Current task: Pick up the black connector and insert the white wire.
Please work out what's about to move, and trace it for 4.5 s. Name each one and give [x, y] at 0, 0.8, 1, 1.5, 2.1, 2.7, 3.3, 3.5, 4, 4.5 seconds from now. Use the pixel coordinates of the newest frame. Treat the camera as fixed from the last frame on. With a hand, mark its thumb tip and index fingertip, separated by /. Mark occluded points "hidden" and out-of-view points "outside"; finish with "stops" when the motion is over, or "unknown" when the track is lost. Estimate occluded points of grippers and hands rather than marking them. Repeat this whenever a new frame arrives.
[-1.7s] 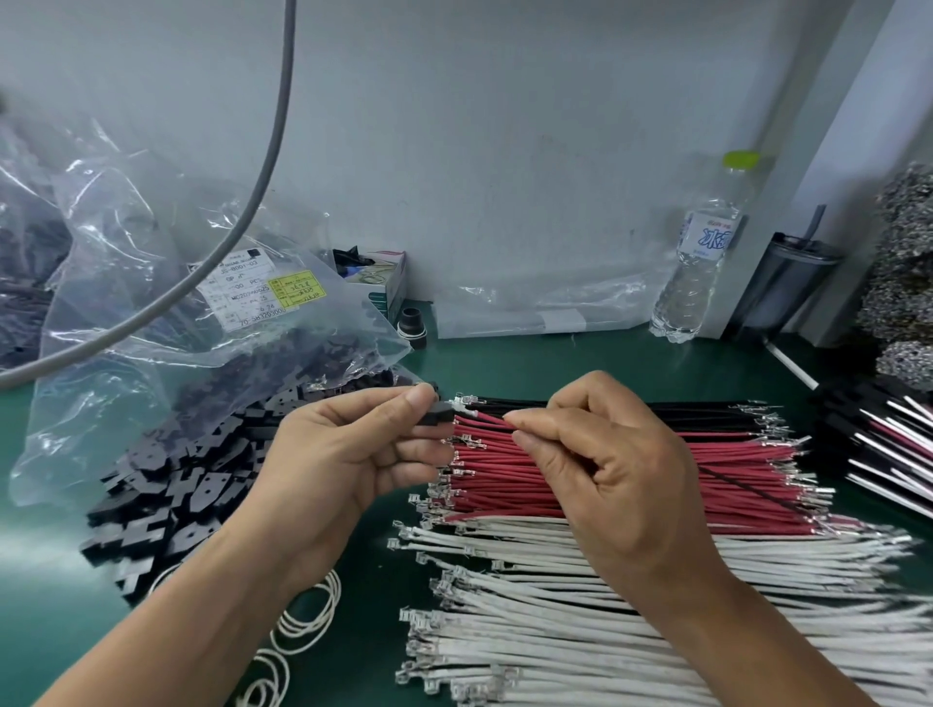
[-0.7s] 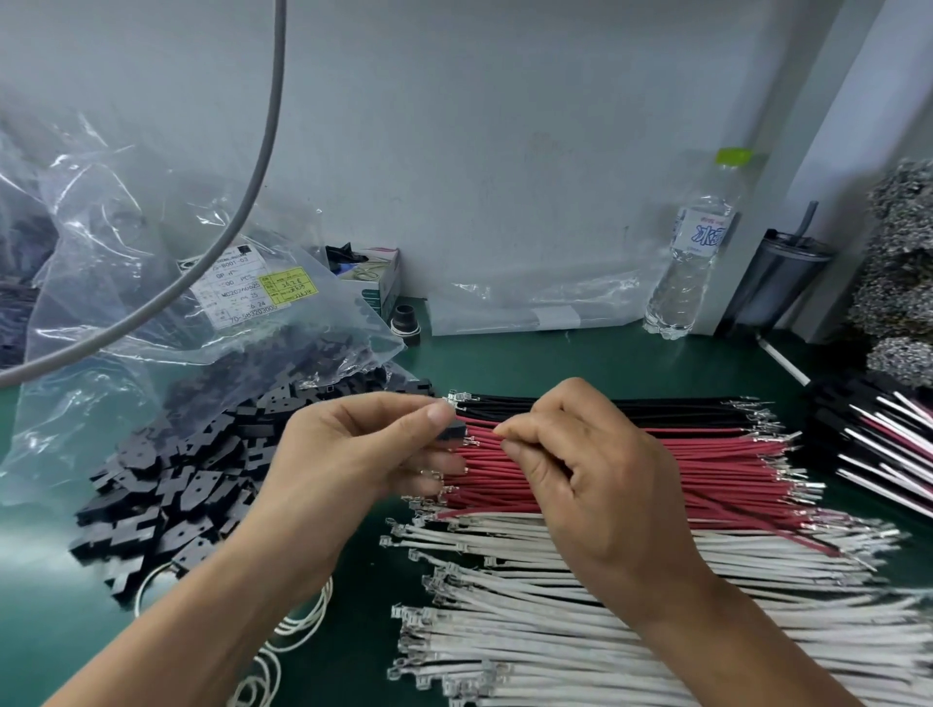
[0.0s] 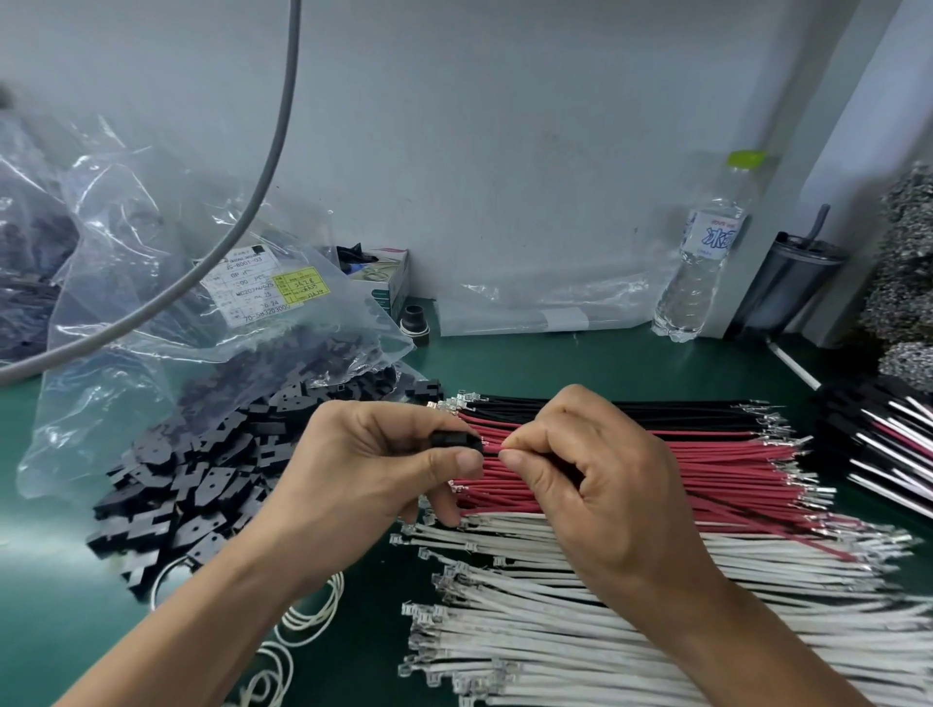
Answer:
black connector housing: [455, 442] [450, 424] [446, 422] [468, 440] [468, 451] [478, 456] [486, 459] [491, 474] [489, 464] [502, 450]
red wire: [493, 452] [633, 480] [540, 444] [541, 456] hidden hidden hidden hidden hidden hidden
black wire: [714, 522] [640, 473] [547, 430] hidden hidden hidden hidden hidden hidden hidden
white wire: hidden hidden [521, 486] [540, 466] [532, 468] [538, 471] [544, 472] [533, 479] [526, 475] [543, 459]
left hand: [476, 460]/[477, 439] [472, 439]/[467, 424] [466, 438]/[467, 418] [485, 464]/[483, 433] [490, 476]/[490, 448] [504, 487]/[505, 455] [509, 498]/[510, 461] [519, 508]/[520, 477] [514, 492]/[519, 460] [545, 478]/[529, 450]
right hand: [505, 442]/[509, 453] [503, 571]/[516, 556] [548, 492]/[547, 506] [560, 470]/[560, 479] [554, 465]/[553, 476] [556, 473]/[559, 482] [560, 467]/[562, 480] [552, 464]/[554, 484] [545, 456]/[544, 473] [566, 445]/[559, 462]

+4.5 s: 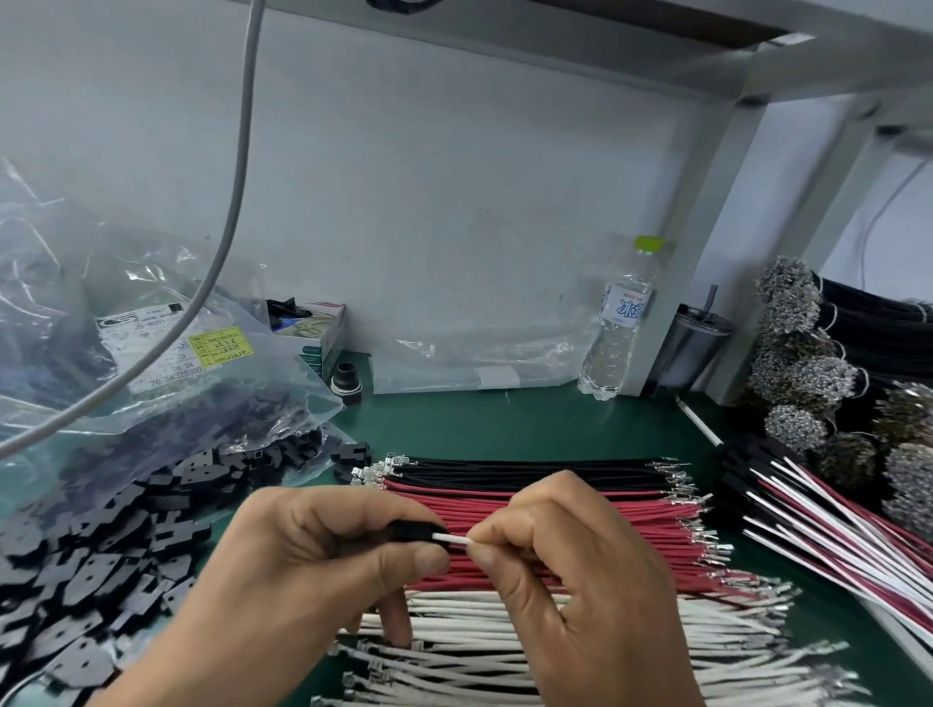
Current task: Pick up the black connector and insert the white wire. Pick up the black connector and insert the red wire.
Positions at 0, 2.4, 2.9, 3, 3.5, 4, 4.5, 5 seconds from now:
black connector housing: hidden hidden hidden hidden hidden [347, 435] [311, 455] [314, 477]

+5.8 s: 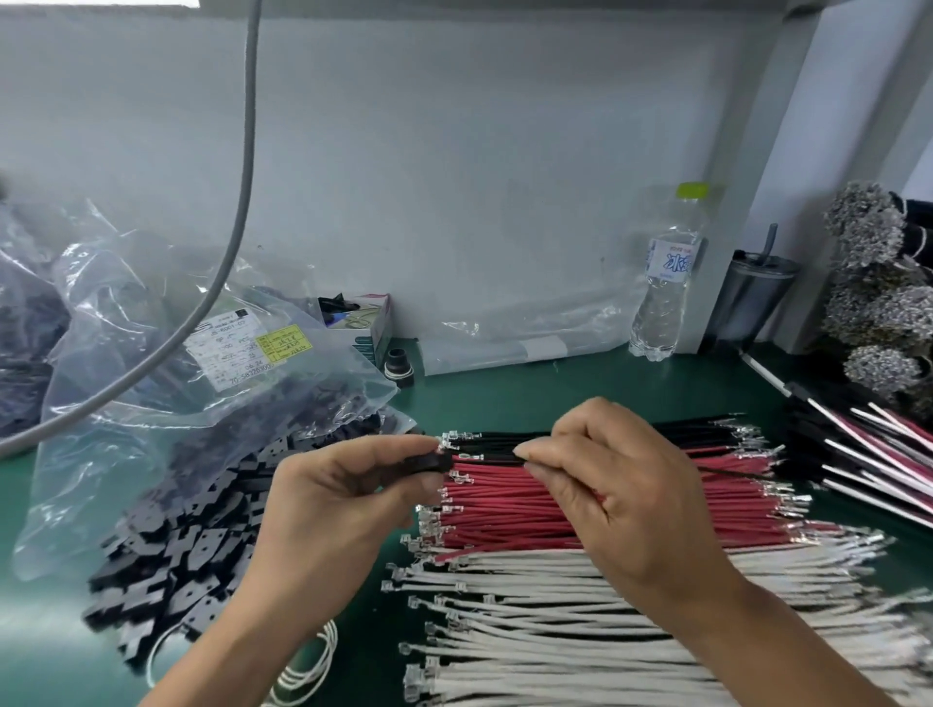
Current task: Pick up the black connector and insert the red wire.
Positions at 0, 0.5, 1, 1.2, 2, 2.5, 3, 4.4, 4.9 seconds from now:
black connector housing: [426, 464] [442, 482] [450, 493] [452, 497] [455, 501] [414, 465] [406, 456] [438, 467] [440, 474]
black wire: [503, 459] [500, 476] [501, 487] [499, 490] [490, 497] [508, 464] [531, 449] hidden hidden
red wire: hidden hidden hidden hidden hidden hidden [501, 497] [494, 473] [491, 478]
left hand: [437, 489]/[436, 444] [453, 506]/[454, 466] [464, 521]/[470, 482] [461, 520]/[467, 486] [469, 525]/[473, 486] [434, 478]/[432, 451] [425, 469]/[423, 441] [430, 463]/[446, 460] [434, 466]/[451, 469]
right hand: [537, 450]/[528, 446] [529, 466]/[520, 465] [525, 475]/[521, 472] [523, 483]/[513, 481] [505, 486]/[506, 493] [507, 513]/[505, 508] [505, 510]/[501, 494] [524, 469]/[510, 473] [518, 473]/[511, 475]

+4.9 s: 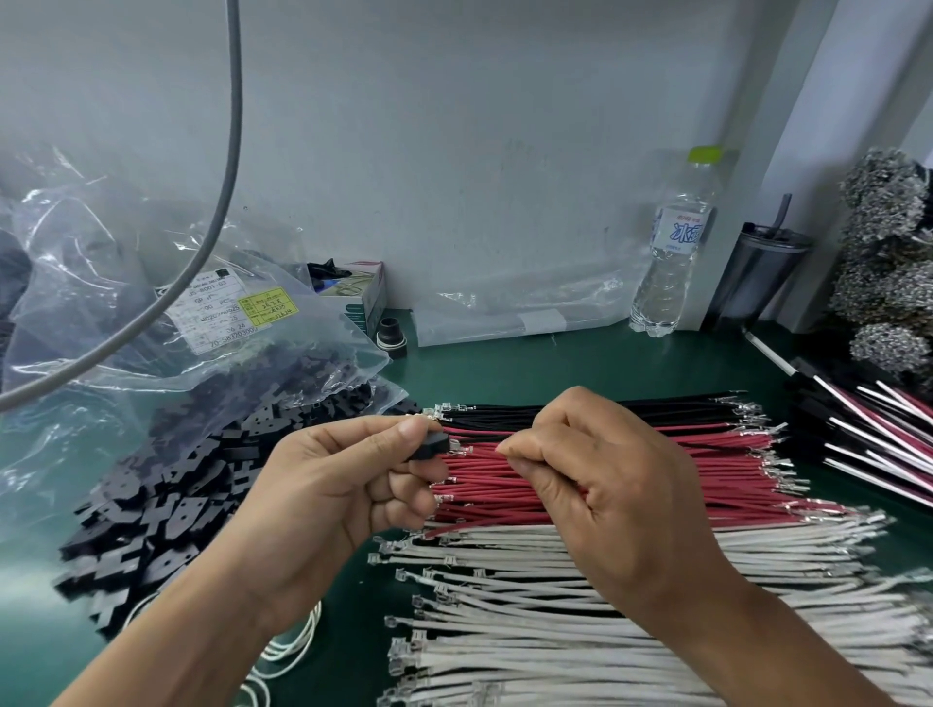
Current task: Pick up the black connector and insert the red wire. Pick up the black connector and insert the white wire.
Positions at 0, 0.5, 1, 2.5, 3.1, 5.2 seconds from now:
black connector housing: [430, 443] [449, 457] [448, 472] [434, 456] [433, 456] [811, 402]
red wire: [484, 448] [483, 459] [487, 475] hidden hidden hidden
left hand: [423, 434]/[442, 438] [452, 456]/[460, 438] [468, 496]/[472, 460] [447, 485]/[453, 445] [445, 485]/[451, 446] [409, 460]/[409, 421]
right hand: [513, 443]/[505, 445] [506, 451]/[498, 456] [504, 467]/[504, 477] [515, 463]/[514, 475] [508, 463]/[498, 471] [784, 422]/[767, 399]

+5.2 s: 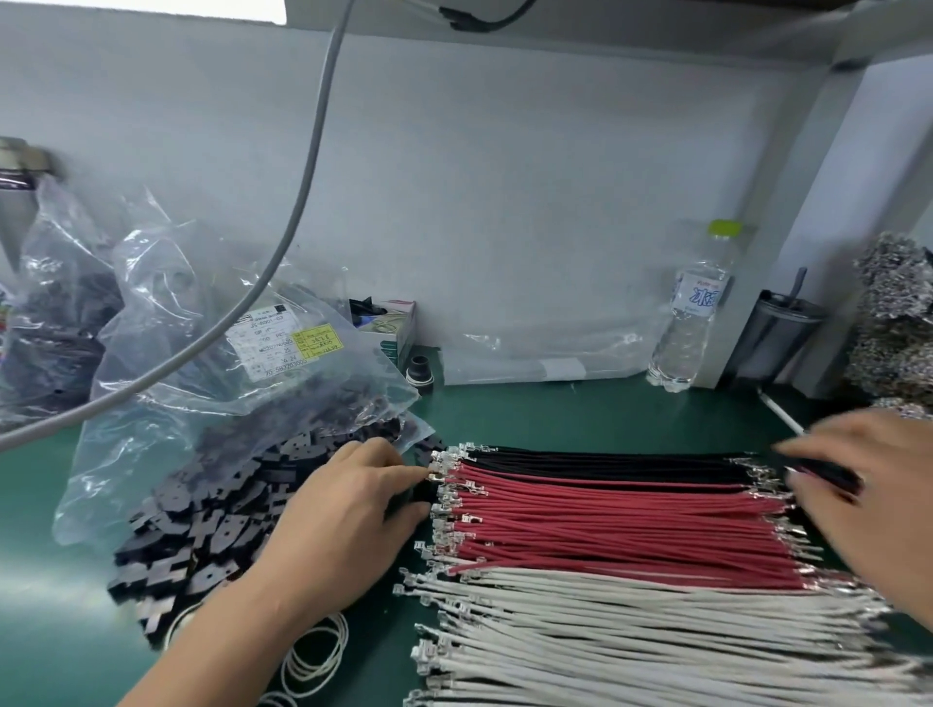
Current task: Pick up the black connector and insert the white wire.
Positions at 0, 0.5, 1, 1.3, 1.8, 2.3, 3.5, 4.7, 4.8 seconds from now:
black connector housing: hidden hidden hidden hidden [372, 482] [376, 453] [466, 470] [487, 510] [485, 510]
black wire: hidden hidden hidden hidden hidden hidden [543, 466] [528, 509] [525, 508]
left hand: [435, 496]/[436, 457] [356, 458]/[359, 437] [357, 440]/[309, 412] [376, 461]/[355, 446] [379, 501]/[387, 472] [379, 473]/[391, 442] [468, 480]/[477, 452] [504, 534]/[512, 508] [505, 531]/[515, 514]
right hand: [798, 489]/[781, 465] [561, 480]/[550, 470] [560, 477]/[553, 468] [562, 475]/[552, 469] [558, 482]/[555, 480] [570, 455]/[551, 454] [592, 483]/[567, 461] [559, 509]/[543, 502] [552, 504]/[539, 498]

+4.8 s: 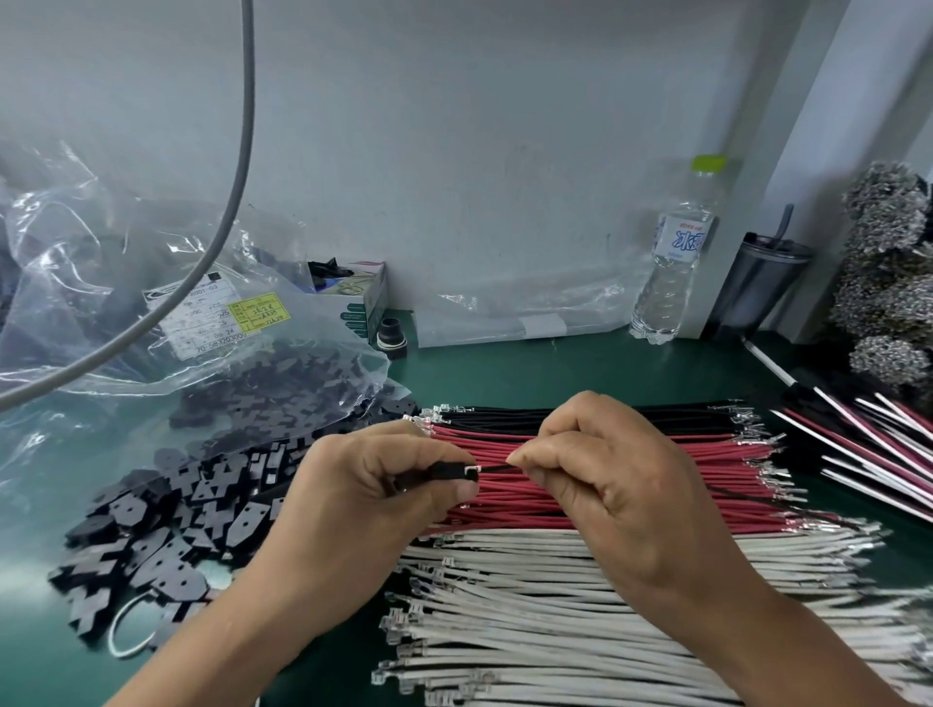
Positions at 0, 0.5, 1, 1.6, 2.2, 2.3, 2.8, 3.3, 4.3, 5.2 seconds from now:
black connector housing: [452, 471] [454, 465] [399, 423] [392, 415] [442, 445] [442, 447] [455, 452] [450, 464] [431, 449] [441, 457]
black wire: [497, 466] [489, 461] [552, 404] [544, 393] [627, 462] [644, 476] [746, 561] [734, 533] [697, 505] [733, 524]
red wire: hidden hidden hidden [493, 435] [501, 447] [496, 448] [493, 453] [490, 470] [512, 456] hidden
left hand: [474, 491]/[484, 473] [476, 483]/[481, 465] [425, 435]/[430, 413] [406, 412]/[410, 394] [436, 433]/[460, 441] [435, 433]/[460, 443] [481, 487]/[481, 431] [474, 485]/[481, 465] [451, 465]/[455, 431] [460, 485]/[470, 447]
right hand: [526, 460]/[511, 455] [505, 448]/[504, 450] [487, 506]/[482, 477] [524, 445]/[505, 439] [524, 438]/[516, 437] [529, 443]/[523, 439] [519, 448]/[516, 451] [509, 453]/[515, 466] [510, 523]/[501, 530] [512, 464]/[497, 460]

